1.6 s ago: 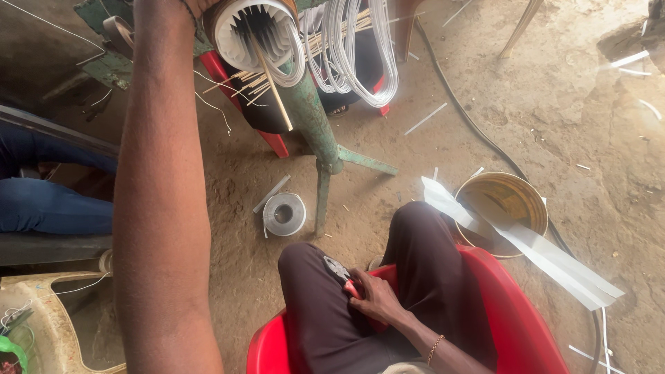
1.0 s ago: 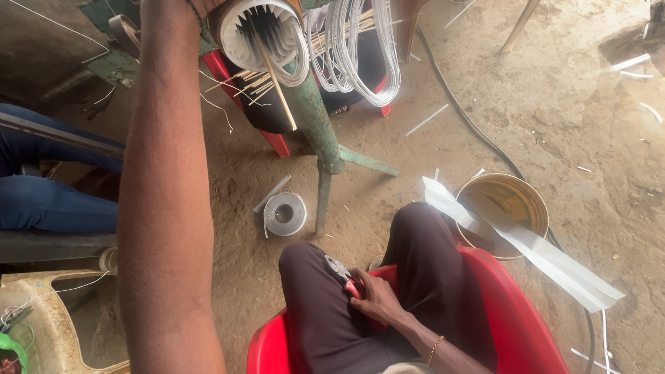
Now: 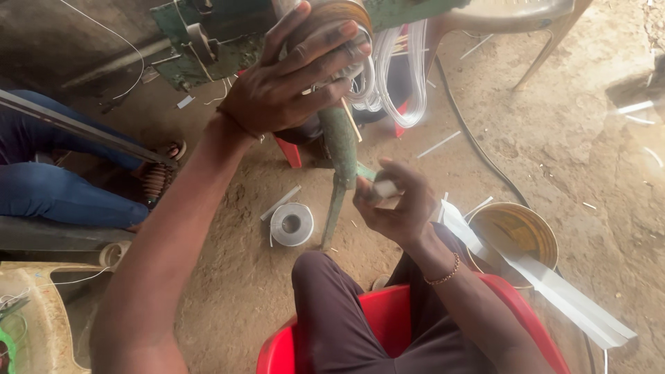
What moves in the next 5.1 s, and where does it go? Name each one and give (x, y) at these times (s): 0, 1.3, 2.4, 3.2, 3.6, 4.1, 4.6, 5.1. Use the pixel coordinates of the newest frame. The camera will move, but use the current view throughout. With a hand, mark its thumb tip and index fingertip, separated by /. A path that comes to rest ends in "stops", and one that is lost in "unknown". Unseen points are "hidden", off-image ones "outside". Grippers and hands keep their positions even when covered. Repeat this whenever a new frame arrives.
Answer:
red-handled pliers: (380, 191) (377, 145) (384, 165) (390, 295) (388, 299) (387, 235) (357, 142) (358, 136)
thin wooden stick: (346, 108) (349, 99) (350, 93) (325, 93) (304, 90) (316, 98) (340, 96) (348, 98)
left hand: (337, 97)/(336, 85) (346, 80)/(335, 87) (351, 82)/(341, 83) (323, 111)/(311, 94) (308, 102)/(303, 95) (322, 97)/(324, 96) (340, 91)/(336, 86) (347, 91)/(341, 87)
right hand: (360, 179)/(386, 160) (363, 150)/(383, 145) (362, 150)/(382, 146) (383, 299)/(378, 285) (384, 291)/(373, 294) (361, 250)/(381, 239) (345, 149)/(360, 128) (347, 141)/(359, 128)

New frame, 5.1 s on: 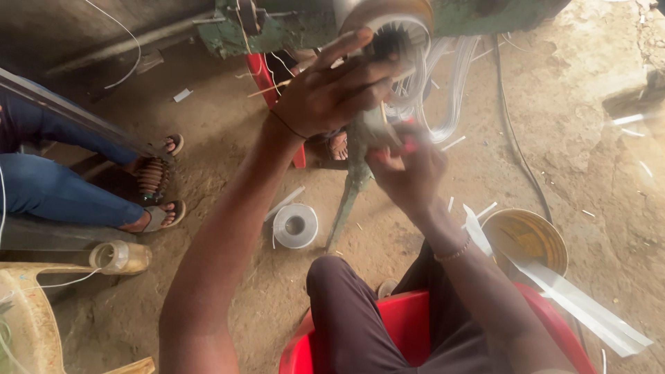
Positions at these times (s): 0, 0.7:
red-handled pliers: (387, 138) (407, 200)
right hand: (373, 143)/(390, 129) (375, 183)/(400, 178)

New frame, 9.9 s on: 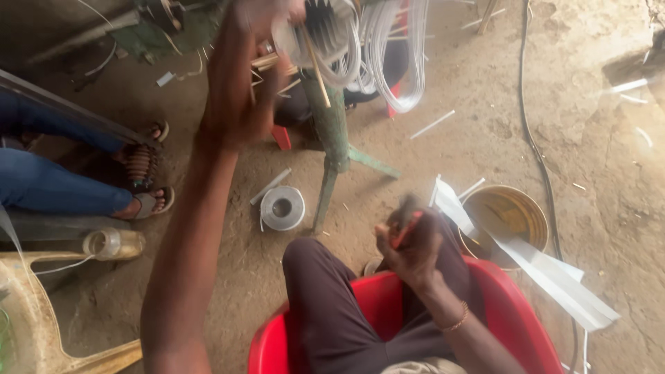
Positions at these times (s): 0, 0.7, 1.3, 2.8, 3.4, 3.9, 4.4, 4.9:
red-handled pliers: (405, 222) (368, 131) (367, 126) (410, 150) (358, 129) (341, 124) (352, 107) (361, 160)
thin wooden stick: (317, 70) (330, 86) (336, 87) (336, 80) (334, 84) (324, 82) (328, 81) (332, 80)
left hand: (277, 49)/(290, 8) (337, 74)/(332, 68) (344, 67)/(337, 64) (342, 72)/(340, 55) (337, 77)/(329, 70) (333, 66)/(322, 68) (339, 54)/(337, 53) (332, 69)/(326, 65)
right hand: (377, 226)/(391, 222) (356, 134)/(378, 115) (353, 131)/(373, 110) (367, 177)/(404, 148) (332, 135)/(355, 125) (327, 140)/(346, 118) (336, 133)/(361, 115) (327, 138)/(362, 125)

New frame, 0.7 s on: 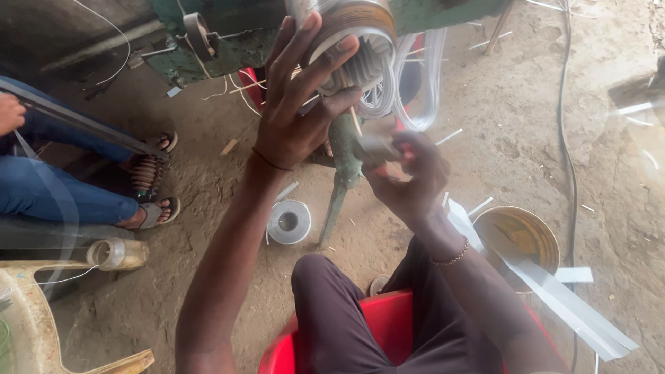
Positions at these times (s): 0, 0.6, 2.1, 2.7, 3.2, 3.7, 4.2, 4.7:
red-handled pliers: (384, 152) (383, 147) (428, 172) (374, 149) (356, 143) (368, 128) (376, 179) (359, 138)
left hand: (357, 96)/(354, 91) (365, 90)/(360, 88) (363, 95)/(364, 80) (358, 100)/(351, 94) (355, 90)/(345, 91) (361, 78)/(359, 77) (354, 92)/(348, 89) (348, 86)/(344, 89)
right hand: (372, 154)/(396, 137) (369, 151)/(391, 132) (383, 198)/(422, 170) (347, 154)/(371, 145) (341, 158)/(362, 138) (351, 152)/(377, 135) (342, 157)/(378, 145) (344, 157)/(370, 131)

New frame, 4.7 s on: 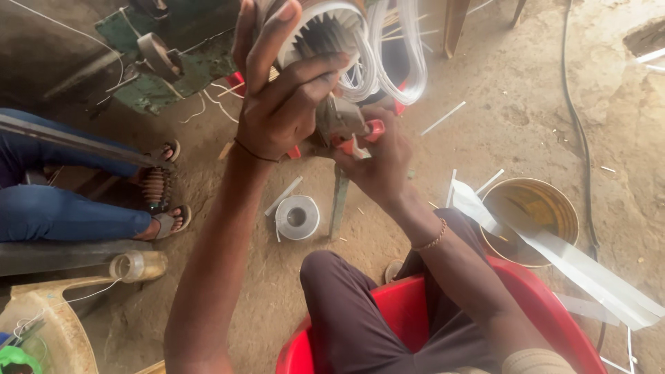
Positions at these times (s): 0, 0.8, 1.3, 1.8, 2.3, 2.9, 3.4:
red-handled pliers: (351, 127) (345, 154) (352, 158) (361, 151) (341, 134) (359, 224) (402, 279)
thin wooden stick: (329, 93) (317, 98) (323, 96) (324, 95) (321, 93) (311, 93) (306, 79)
left hand: (327, 75)/(324, 79) (325, 86)/(319, 81) (325, 86)/(317, 78) (325, 81)/(322, 78) (331, 91)/(320, 80) (319, 82)/(312, 80) (247, 60)/(245, 37)
right hand: (338, 148)/(361, 118) (325, 153)/(346, 129) (322, 150)/(354, 129) (325, 146)/(355, 123) (323, 156)/(343, 123) (343, 235)/(351, 222) (404, 297)/(397, 277)

